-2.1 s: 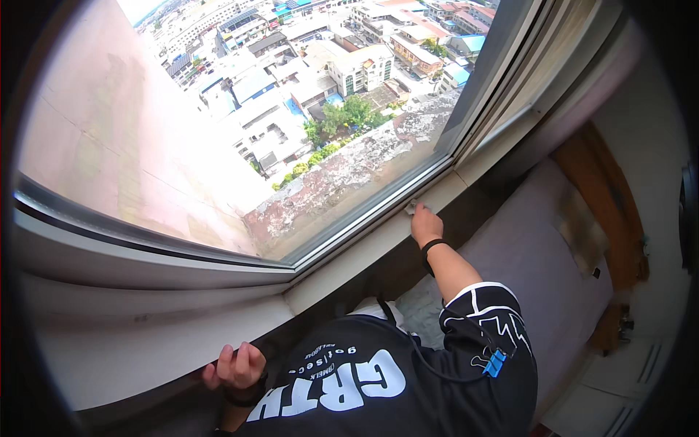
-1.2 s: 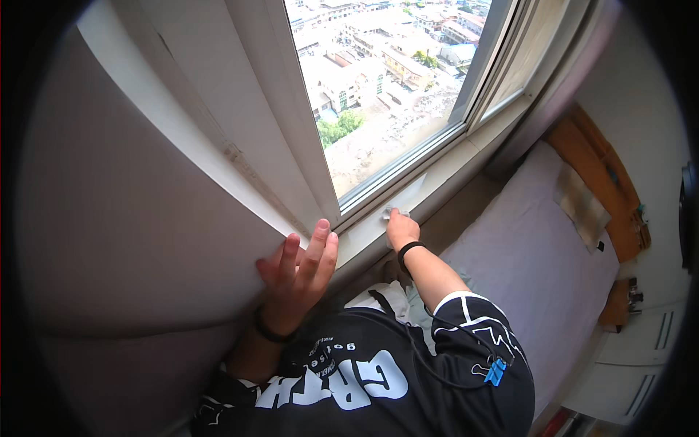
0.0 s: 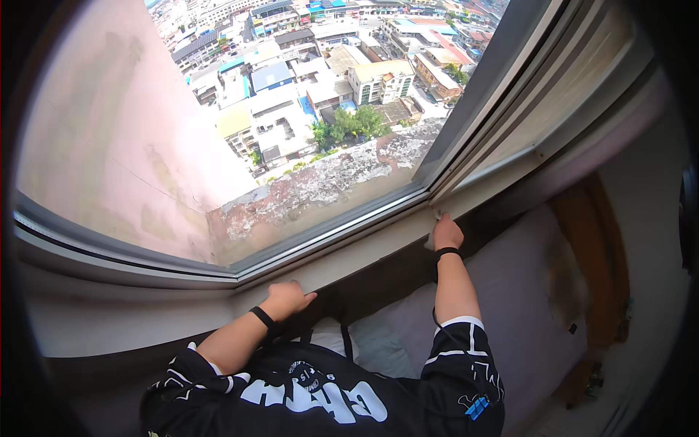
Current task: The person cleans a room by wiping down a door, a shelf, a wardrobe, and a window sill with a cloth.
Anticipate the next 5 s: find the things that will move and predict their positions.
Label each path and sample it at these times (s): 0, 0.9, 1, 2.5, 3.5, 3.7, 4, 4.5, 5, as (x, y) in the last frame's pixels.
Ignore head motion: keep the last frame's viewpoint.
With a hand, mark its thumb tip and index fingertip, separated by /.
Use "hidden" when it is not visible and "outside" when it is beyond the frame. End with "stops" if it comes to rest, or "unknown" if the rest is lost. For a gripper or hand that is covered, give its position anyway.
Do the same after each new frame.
light grey cleaning cloth: (435, 222) (365, 253) (324, 263) (520, 168) (320, 268) (365, 255) (467, 216) (471, 201) hidden
left hand: (316, 296)/(295, 293) (321, 298)/(304, 293) (318, 290)/(312, 286) (440, 231)/(435, 223) (327, 298)/(315, 291) (323, 306)/(314, 294) (321, 303)/(315, 296) (320, 302)/(314, 297) (296, 307)/(293, 303)
right hand: (443, 220)/(444, 221) (372, 253)/(376, 252) (338, 268)/(341, 266) (525, 170)/(524, 172) (337, 269)/(338, 269) (373, 255)/(374, 254) (470, 215)/(472, 214) (478, 197)/(477, 201) (346, 211)/(346, 216)

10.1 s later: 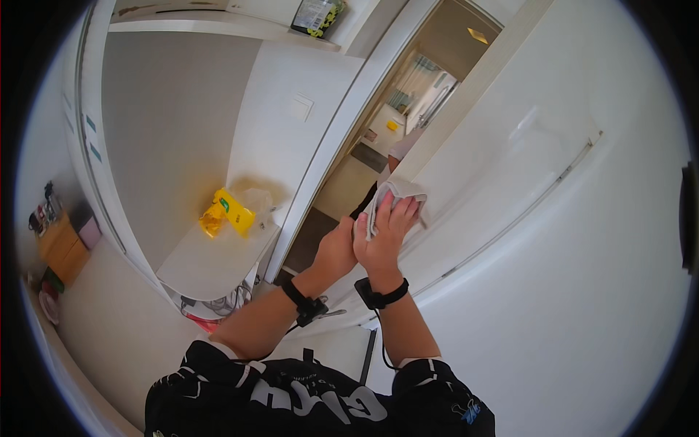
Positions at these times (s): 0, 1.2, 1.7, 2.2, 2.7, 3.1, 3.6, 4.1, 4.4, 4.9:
light grey cleaning cloth: (398, 203) (486, 144) (440, 219) (411, 261) (507, 137) (396, 242) (455, 248) (476, 250) (486, 251) (500, 253)
white panelled door: (464, 202) (470, 213) (457, 230) (473, 252) (476, 213) (461, 214) (487, 208) (489, 275) (466, 277) (445, 282)
left hand: (373, 243)/(352, 227) (379, 279)/(356, 260) (428, 291)/(401, 264) (430, 208)/(400, 199) (411, 177)/(379, 172) (405, 163)/(374, 158) (445, 227)/(418, 218) (448, 334)/(442, 297) (452, 340)/(447, 302) (445, 339)/(428, 317)
right hand: (360, 215)/(387, 188) (454, 166)/(460, 144) (641, 80)/(644, 61) (390, 281)/(404, 255) (476, 149)/(501, 127) (375, 248)/(397, 234) (438, 248)/(465, 235) (455, 312)/(474, 301) (471, 300)/(486, 288) (495, 256)/(501, 242)

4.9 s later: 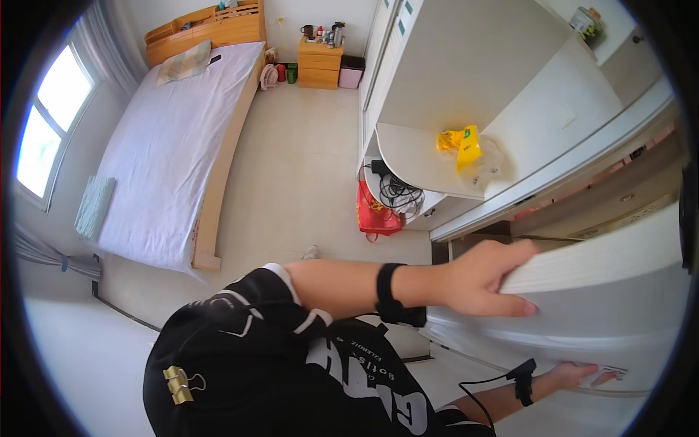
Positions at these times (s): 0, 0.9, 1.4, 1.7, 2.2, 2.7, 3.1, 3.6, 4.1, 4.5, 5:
light grey cleaning cloth: (603, 375) (605, 362) (544, 356) (575, 372) (535, 343) (651, 330) (492, 326) (460, 323) (425, 317) (481, 164) outside
white panelled door: (557, 322) (576, 331) (565, 332) (563, 334) (566, 333) (566, 332) (583, 326) (589, 327) (625, 350) (599, 164) (599, 164)
left hand: (525, 312)/(539, 270) (528, 303)/(528, 269) (524, 273)/(523, 252) (514, 276)/(523, 235) (522, 296)/(520, 261) (520, 238)/(522, 234) (530, 259)/(525, 240) (525, 272)/(521, 251) (531, 302)/(524, 275) (452, 134)/(484, 107) (369, 2)/outside
right hand: (600, 367)/(612, 368) (598, 358)/(629, 349) (528, 345)/(552, 351) (572, 363)/(587, 366) (513, 328)/(548, 335) (645, 316)/(665, 294) (471, 319)/(507, 319) (449, 316)/(475, 318) (454, 320)/(451, 300) (455, 203)/(445, 182) outside

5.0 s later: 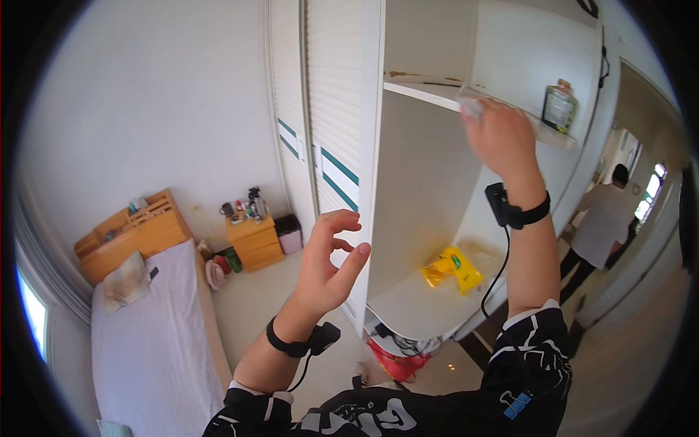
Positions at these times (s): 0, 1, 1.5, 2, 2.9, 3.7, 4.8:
light grey cleaning cloth: (472, 108) (573, 143) (524, 114) (464, 100) (514, 163) (441, 188) (444, 155)
left hand: (365, 247)/(358, 222) (438, 111)/(430, 96) (450, 109)/(446, 102) (423, 100)/(431, 87) (406, 97)/(419, 72) (429, 113)/(448, 81) (415, 122)/(438, 85)
right hand: (467, 112)/(476, 106) (592, 145)/(573, 144) (527, 109)/(531, 118) (457, 109)/(468, 103) (508, 172)/(525, 162) (434, 181)/(455, 178) (434, 155)/(453, 150)

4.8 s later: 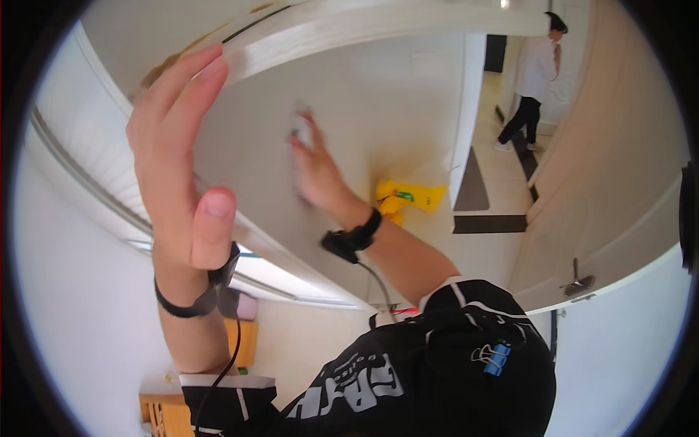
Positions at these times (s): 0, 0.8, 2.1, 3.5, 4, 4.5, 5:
light grey cleaning cloth: (301, 131) (265, 191) (346, 266) (275, 78) (349, 254) (290, 235) (249, 157)
left hand: (233, 208)/(206, 59) (224, 245)/(194, 32) (234, 290)/(238, 289) (251, 263)/(280, 255) (248, 270)/(277, 272) (252, 258)/(282, 255) (281, 244)/(299, 248)
right hand: (290, 145)/(305, 113) (245, 206)/(251, 146) (326, 262)/(343, 242) (271, 98)/(272, 66) (339, 219)/(321, 228) (290, 267)/(276, 219) (240, 206)/(242, 118)

